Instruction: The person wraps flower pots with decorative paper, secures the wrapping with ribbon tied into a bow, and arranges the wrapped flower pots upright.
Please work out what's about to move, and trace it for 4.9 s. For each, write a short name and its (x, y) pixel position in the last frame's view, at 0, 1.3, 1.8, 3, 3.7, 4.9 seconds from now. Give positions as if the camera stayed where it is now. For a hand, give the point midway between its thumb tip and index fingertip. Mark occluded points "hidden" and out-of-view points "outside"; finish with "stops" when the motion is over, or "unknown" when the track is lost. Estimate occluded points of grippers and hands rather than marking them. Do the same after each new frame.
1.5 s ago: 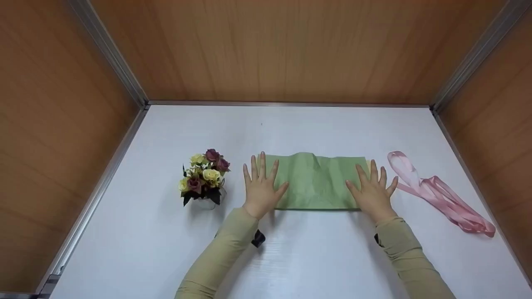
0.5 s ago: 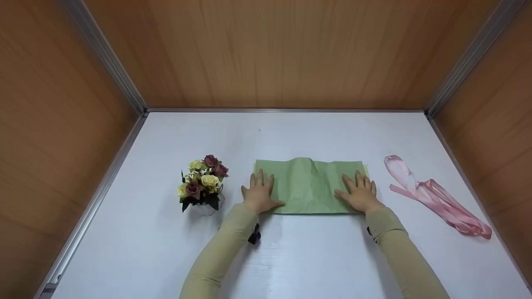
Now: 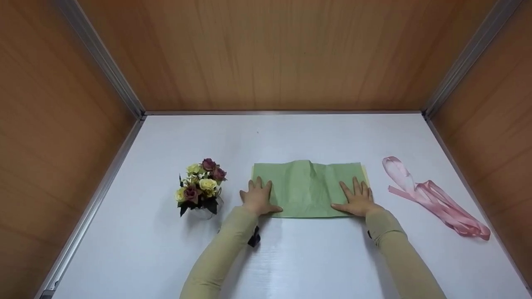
green and tan wrapping paper: (309, 190) (312, 192) (309, 187) (306, 190) (308, 192) (326, 194)
left hand: (273, 196) (268, 192) (280, 195) (285, 200) (284, 201) (301, 206)
right hand: (333, 193) (324, 202) (319, 200) (314, 200) (314, 204) (329, 207)

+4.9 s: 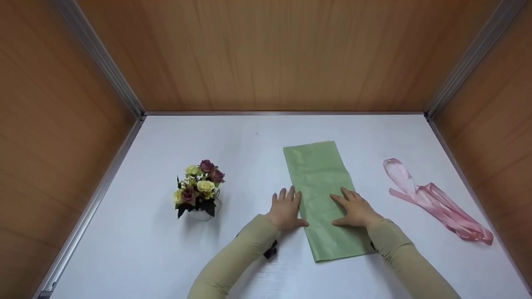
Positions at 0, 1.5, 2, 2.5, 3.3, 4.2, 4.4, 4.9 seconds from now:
green and tan wrapping paper: (326, 196) (348, 200) (349, 201) (349, 201) (353, 200) (349, 203) (341, 205) (337, 205)
left hand: (300, 208) (320, 212) unknown
right hand: (328, 210) (352, 210) (374, 198) (375, 201) (376, 195) (352, 181) (340, 185) (334, 182)

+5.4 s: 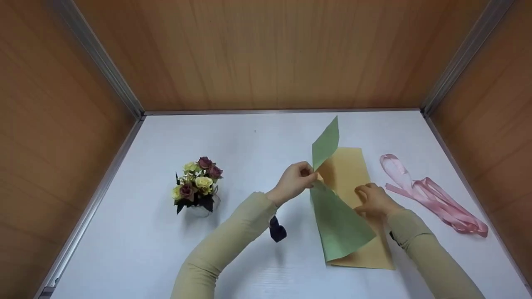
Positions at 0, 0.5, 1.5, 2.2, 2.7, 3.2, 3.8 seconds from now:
green and tan wrapping paper: (330, 199) (322, 199) (316, 205) stops
left hand: (312, 176) (275, 181) (249, 201) (249, 202) (250, 202) (263, 191) (244, 163)

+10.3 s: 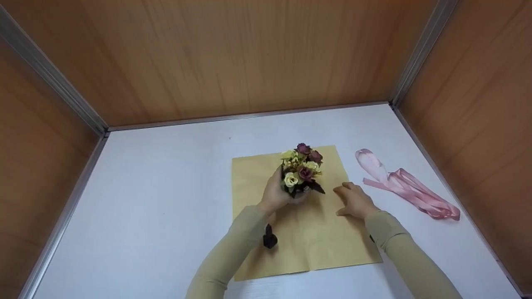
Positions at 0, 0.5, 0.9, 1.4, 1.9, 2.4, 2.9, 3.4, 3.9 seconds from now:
left hand: (294, 178) (281, 185) (280, 192) (280, 194) (279, 195) (279, 195) (279, 194) (279, 194) (280, 189)
right hand: (332, 202) (332, 202) (333, 202) (329, 207) (301, 203) (290, 199) (290, 191) (286, 190) (283, 186)

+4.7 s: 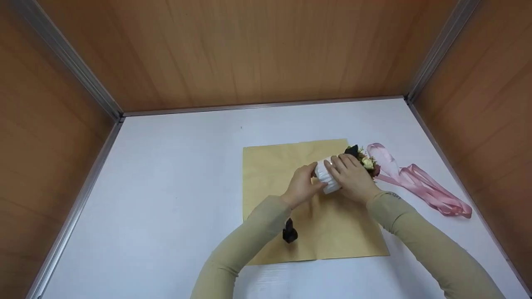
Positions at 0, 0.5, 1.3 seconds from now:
white pot of yellow and purple flowers: (347, 169) (352, 175) (355, 176)
right hand: (328, 174) (333, 178) (337, 180)

